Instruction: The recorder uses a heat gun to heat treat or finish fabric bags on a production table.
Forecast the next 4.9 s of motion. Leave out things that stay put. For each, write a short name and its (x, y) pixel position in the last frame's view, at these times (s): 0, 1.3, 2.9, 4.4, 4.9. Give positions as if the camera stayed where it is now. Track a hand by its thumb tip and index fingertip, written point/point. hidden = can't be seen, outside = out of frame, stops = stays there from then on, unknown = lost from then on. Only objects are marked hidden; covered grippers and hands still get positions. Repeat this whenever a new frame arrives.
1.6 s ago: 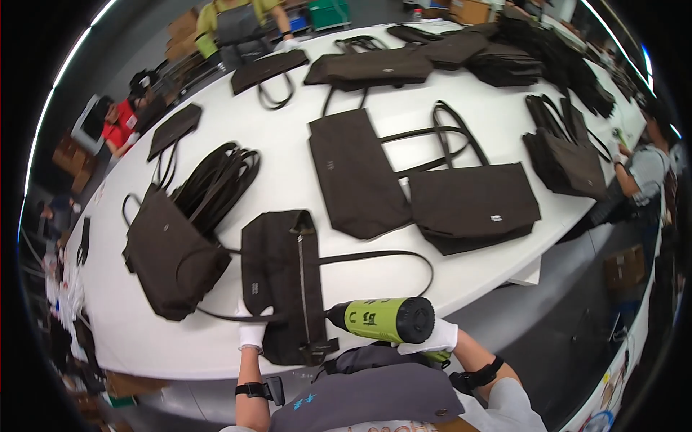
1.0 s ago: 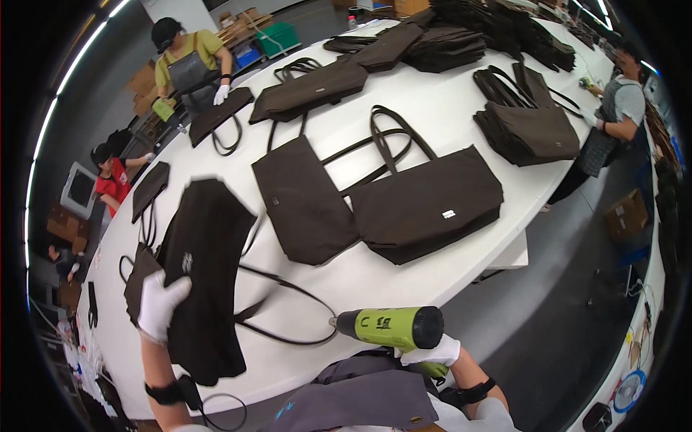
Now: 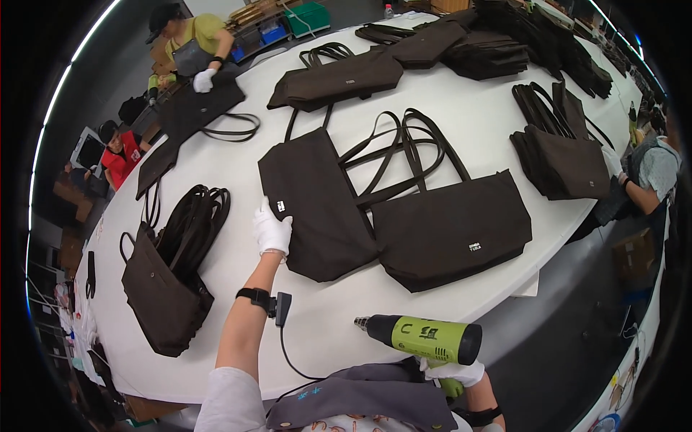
green and black heat gun: (426, 338) (535, 376) (520, 308) (493, 349) (477, 312)
dark brown tote bag: (316, 207) (304, 190) stops
dark brown tote bag: (451, 230) (418, 286) (424, 283) (420, 282) (416, 286)
left hand: (285, 217)/(266, 203) (381, 298)/(400, 291) (442, 238)/(448, 207) (415, 376)/(426, 358) (412, 378)/(424, 364)
right hand: (428, 376)/(423, 348) (502, 414)/(513, 382) (497, 348)/(499, 324) (480, 391)/(490, 361) (464, 361)/(467, 336)

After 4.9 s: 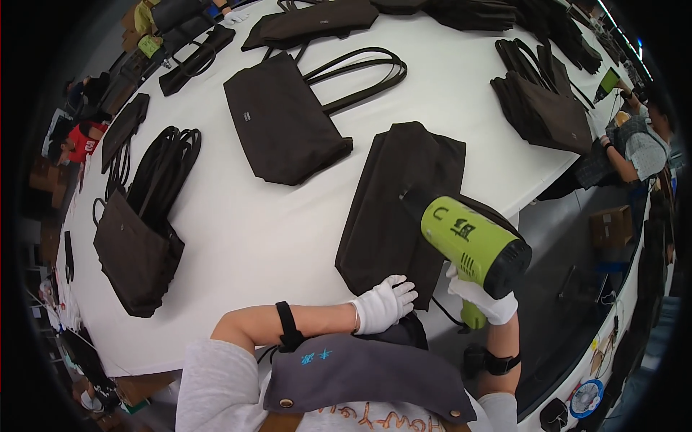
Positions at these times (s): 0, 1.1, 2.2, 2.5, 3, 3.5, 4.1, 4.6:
green and black heat gun: (465, 238) (468, 237) (511, 299) (510, 317) (516, 339) (526, 338) (554, 349) (489, 346)
dark brown tote bag: (398, 216) (400, 213) (398, 207) (399, 208) (395, 202) (386, 199) (379, 204) (380, 207)
left hand: (396, 319)/(408, 305) (395, 235)/(399, 198) (401, 277)/(386, 254) (362, 262)/(363, 244) (428, 249)/(428, 247) (420, 245)/(421, 243) (343, 200)/(373, 219) (341, 202)/(376, 206)
right hand: (454, 293)/(456, 264) (456, 289)/(461, 259) (488, 338)/(494, 315) (485, 351)/(495, 328) (485, 368)/(498, 346) (492, 370)/(506, 345) (519, 384)/(534, 354) (483, 371)/(501, 344)

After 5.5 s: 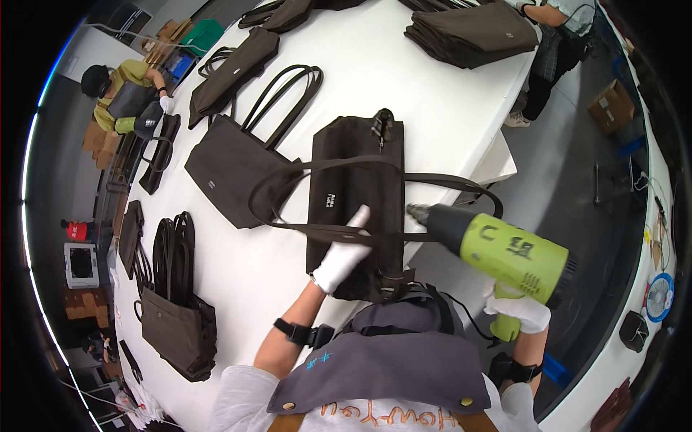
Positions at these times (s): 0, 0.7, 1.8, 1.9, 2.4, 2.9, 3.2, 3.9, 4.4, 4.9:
green and black heat gun: (503, 249) (585, 238) (483, 235) (465, 239) (481, 228) (441, 246) (460, 182) (422, 286) (495, 212) (549, 236)
dark brown tote bag: (357, 205) (348, 200) (324, 230) (320, 228) (209, 128) (239, 170) stops
dark brown tote bag: hidden hidden (362, 160) (362, 160) (362, 160) (362, 160) (353, 213) (360, 206) (356, 209) (341, 208)
left hand: (372, 240)/(371, 220) (320, 187)/(315, 176) (270, 239)/(279, 233) (267, 229)/(273, 223) (170, 149)/(166, 128) (250, 237)/(242, 220) (325, 226)/(314, 214) (365, 319)/(372, 301) (408, 291)/(420, 267) (338, 259)/(335, 236)
right hand: (489, 305)/(490, 273) (563, 275)/(566, 250) (483, 291)/(479, 250) (470, 291)/(468, 250) (476, 291)/(471, 247) (449, 289)/(445, 257) (455, 238)/(454, 213) (446, 314)/(435, 299) (484, 268)/(486, 245) (519, 291)/(525, 253)

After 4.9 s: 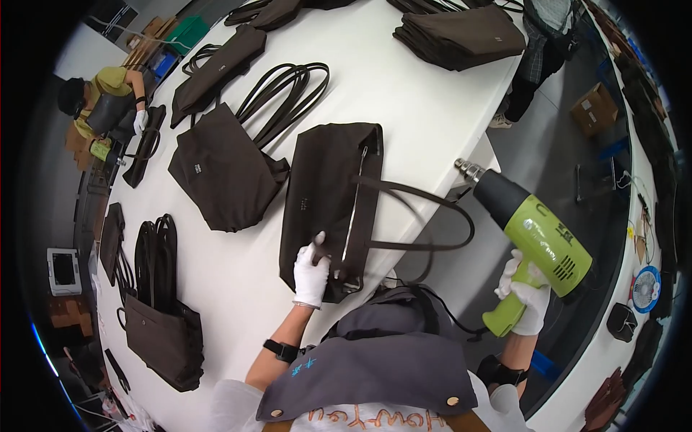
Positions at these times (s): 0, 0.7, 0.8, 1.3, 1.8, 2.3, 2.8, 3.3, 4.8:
green and black heat gun: (537, 233) (460, 230) (460, 222) (566, 217) (527, 210) (361, 167) (300, 109) (242, 84) (249, 89)
dark brown tote bag: (330, 208) (333, 217) (325, 218) (325, 39) (228, 174) (225, 177) (214, 218) (218, 233) (219, 252)
left hand: (326, 260)/(322, 237) (288, 252)/(271, 235) (295, 242)/(271, 226) (278, 86)/(267, 72) (189, 193)/(193, 181) (211, 193)/(210, 194) (200, 258)/(208, 250) (218, 274)/(219, 263) (222, 293)/(224, 283)
right hand: (511, 286)/(515, 251) (450, 284)/(447, 255) (450, 276)/(446, 246) (539, 260)/(544, 227) (511, 258)/(515, 228) (371, 222)/(362, 192) (321, 151)/(312, 133) (266, 100)/(262, 94) (279, 106)/(272, 101)

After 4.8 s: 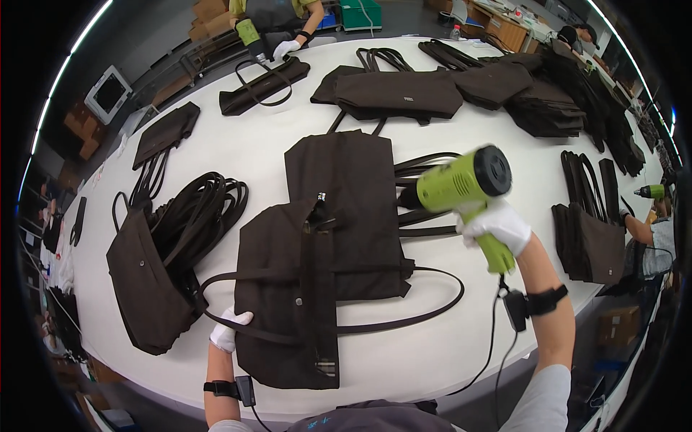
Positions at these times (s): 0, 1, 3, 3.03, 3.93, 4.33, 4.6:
green and black heat gun: (454, 184) (592, 254) (419, 324) stops
dark brown tote bag: (288, 294) (386, 178) (353, 213) (353, 212) (282, 139) (75, 138) (116, 238)
left hand: (251, 315)/(258, 302) (361, 139)/(357, 121) (329, 215)/(295, 207) (328, 214)/(296, 208) (174, 162)/(197, 146) (51, 165)/(60, 158) (125, 223)/(127, 221)
right hand: (468, 234)/(460, 214) (570, 301)/(573, 272) (444, 325)/(452, 311) (439, 300)/(447, 284) (340, 143)/(342, 143) (292, 226)/(304, 203) (247, 251)/(262, 237)

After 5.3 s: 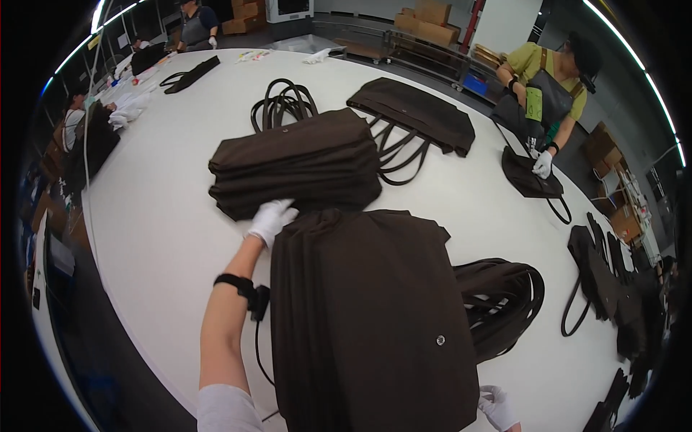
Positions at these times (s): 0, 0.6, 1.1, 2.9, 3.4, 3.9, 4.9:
dark brown tote bag: (294, 160) (290, 140) stops
dark brown tote bag: (373, 324) (373, 324) (373, 324) (373, 324) (373, 324) (369, 331) (465, 374)
left hand: (285, 213)/(282, 202) (231, 263)/(223, 236) outside outside outside (341, 363)/(290, 337) (459, 415)/(451, 395)
right hand: (474, 399)/(477, 391) (454, 408)/(450, 396) outside/(471, 430) outside outside outside outside

